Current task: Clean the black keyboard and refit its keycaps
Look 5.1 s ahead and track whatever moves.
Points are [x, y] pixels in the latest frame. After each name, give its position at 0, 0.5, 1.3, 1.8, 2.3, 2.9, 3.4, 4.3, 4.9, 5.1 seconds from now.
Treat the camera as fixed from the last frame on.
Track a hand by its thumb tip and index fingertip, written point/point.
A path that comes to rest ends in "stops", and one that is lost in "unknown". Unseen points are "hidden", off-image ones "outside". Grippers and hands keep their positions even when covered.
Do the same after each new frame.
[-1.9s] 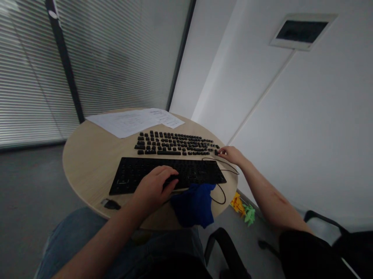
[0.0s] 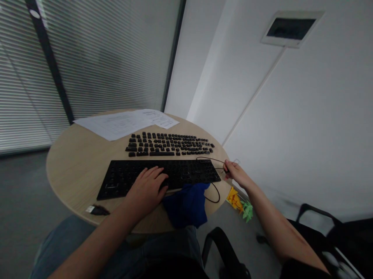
black wire keycap puller: [227, 168] [224, 168] [219, 169] [222, 167] [221, 168] [224, 172] stops
right hand: [225, 159]/[226, 171] [219, 159]/[223, 170] [215, 159]/[220, 171] [219, 156]/[222, 167] [215, 158]/[222, 168] [220, 164]/[224, 176] [227, 161]/[227, 173] [219, 171]/[217, 177] unknown

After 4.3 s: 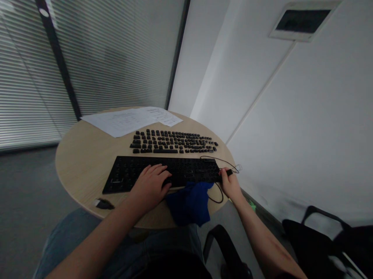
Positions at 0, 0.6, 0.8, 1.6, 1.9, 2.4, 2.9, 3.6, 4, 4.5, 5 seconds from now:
black wire keycap puller: [230, 172] [229, 172] [228, 172] [186, 176] [191, 173] [162, 173] [163, 173] [160, 177] [161, 179] [161, 180] [162, 191]
long black keycap: hidden hidden hidden [172, 177] [172, 174] [171, 173] [169, 171] [218, 150] [214, 150] stops
left hand: [167, 183]/[171, 177] [168, 183]/[170, 177] [169, 184]/[172, 177] [167, 181]/[171, 179] [166, 178]/[170, 174] [165, 173]/[164, 168] [165, 174]/[164, 170] [167, 176]/[170, 173] [168, 178]/[171, 176] [168, 178]/[171, 176] [155, 178]/[162, 178]

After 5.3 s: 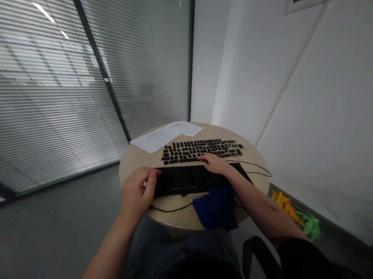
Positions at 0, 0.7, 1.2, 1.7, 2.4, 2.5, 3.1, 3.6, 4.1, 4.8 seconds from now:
cream cleaning brush: hidden hidden hidden [168, 187] [171, 173] [175, 175] [171, 165] [172, 170] [163, 185] [161, 184]
left hand: [156, 175]/[161, 176] [184, 196]/[187, 193] [182, 193]/[182, 197] [143, 193]/[143, 193] [140, 191]/[144, 189] [145, 192]/[149, 189] [137, 186]/[140, 179] [139, 193]/[149, 190] [140, 193]/[150, 192] [136, 193]/[143, 196]
right hand: [206, 163]/[198, 160] [206, 163]/[198, 159] [208, 160]/[199, 156] [212, 163]/[200, 158] [199, 178]/[192, 177] [201, 165]/[193, 165] [176, 168]/[171, 169] [175, 172]/[169, 172] [174, 182]/[167, 184] [171, 182]/[165, 183]

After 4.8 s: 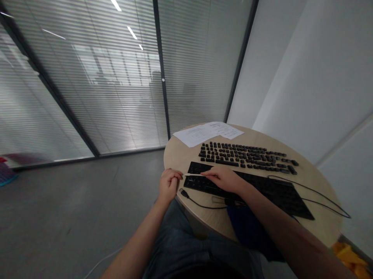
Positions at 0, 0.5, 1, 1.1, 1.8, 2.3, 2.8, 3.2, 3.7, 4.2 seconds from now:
cream cleaning brush: [197, 175] [195, 186] [198, 176] [198, 180] [197, 181] [206, 165] [207, 167] [207, 168] [206, 186] [208, 166]
left hand: [175, 176]/[180, 181] [175, 177]/[180, 181] [176, 177]/[183, 178] [176, 177]/[183, 178] [176, 177]/[183, 178] [177, 177]/[184, 178] [179, 180]/[188, 179] stops
right hand: [207, 176]/[200, 175] [204, 185]/[198, 184] [207, 178]/[201, 177] [206, 179]/[200, 179] [207, 179]/[200, 179] [211, 170]/[205, 168] [215, 172]/[209, 171] [215, 173]/[209, 173] [215, 183]/[208, 183] [216, 169]/[210, 168]

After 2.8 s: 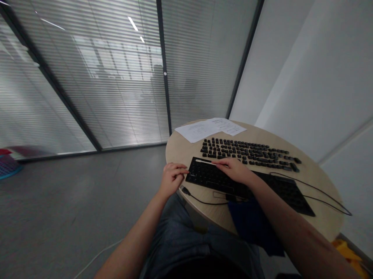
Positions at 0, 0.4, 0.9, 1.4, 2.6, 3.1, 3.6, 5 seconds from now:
cream cleaning brush: [209, 162] [209, 163] [207, 180] [210, 161] [229, 161] [231, 161] [223, 170] [220, 164]
right hand: [217, 167]/[211, 166] [217, 169]/[211, 168] [216, 178]/[210, 178] [218, 165]/[212, 163] [236, 161]/[230, 161] [243, 162]/[236, 162] [233, 168]/[226, 169] [229, 166]/[223, 165]

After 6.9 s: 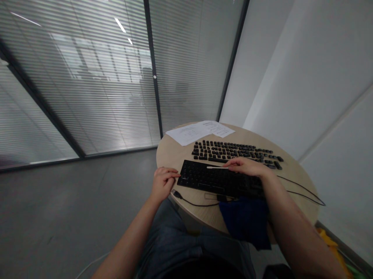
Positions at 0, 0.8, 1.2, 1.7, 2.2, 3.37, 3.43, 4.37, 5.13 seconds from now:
cream cleaning brush: [220, 167] [225, 176] [229, 179] [233, 169] [230, 172] [245, 174] [244, 183] [261, 183] [273, 178]
right hand: [229, 171]/[224, 171] [234, 175]/[228, 176] [236, 176]/[230, 176] [242, 172]/[235, 171] [238, 177]/[233, 176] [253, 180]/[248, 178] [254, 185]/[249, 185] [273, 187]/[264, 186] [285, 184]/[277, 183]

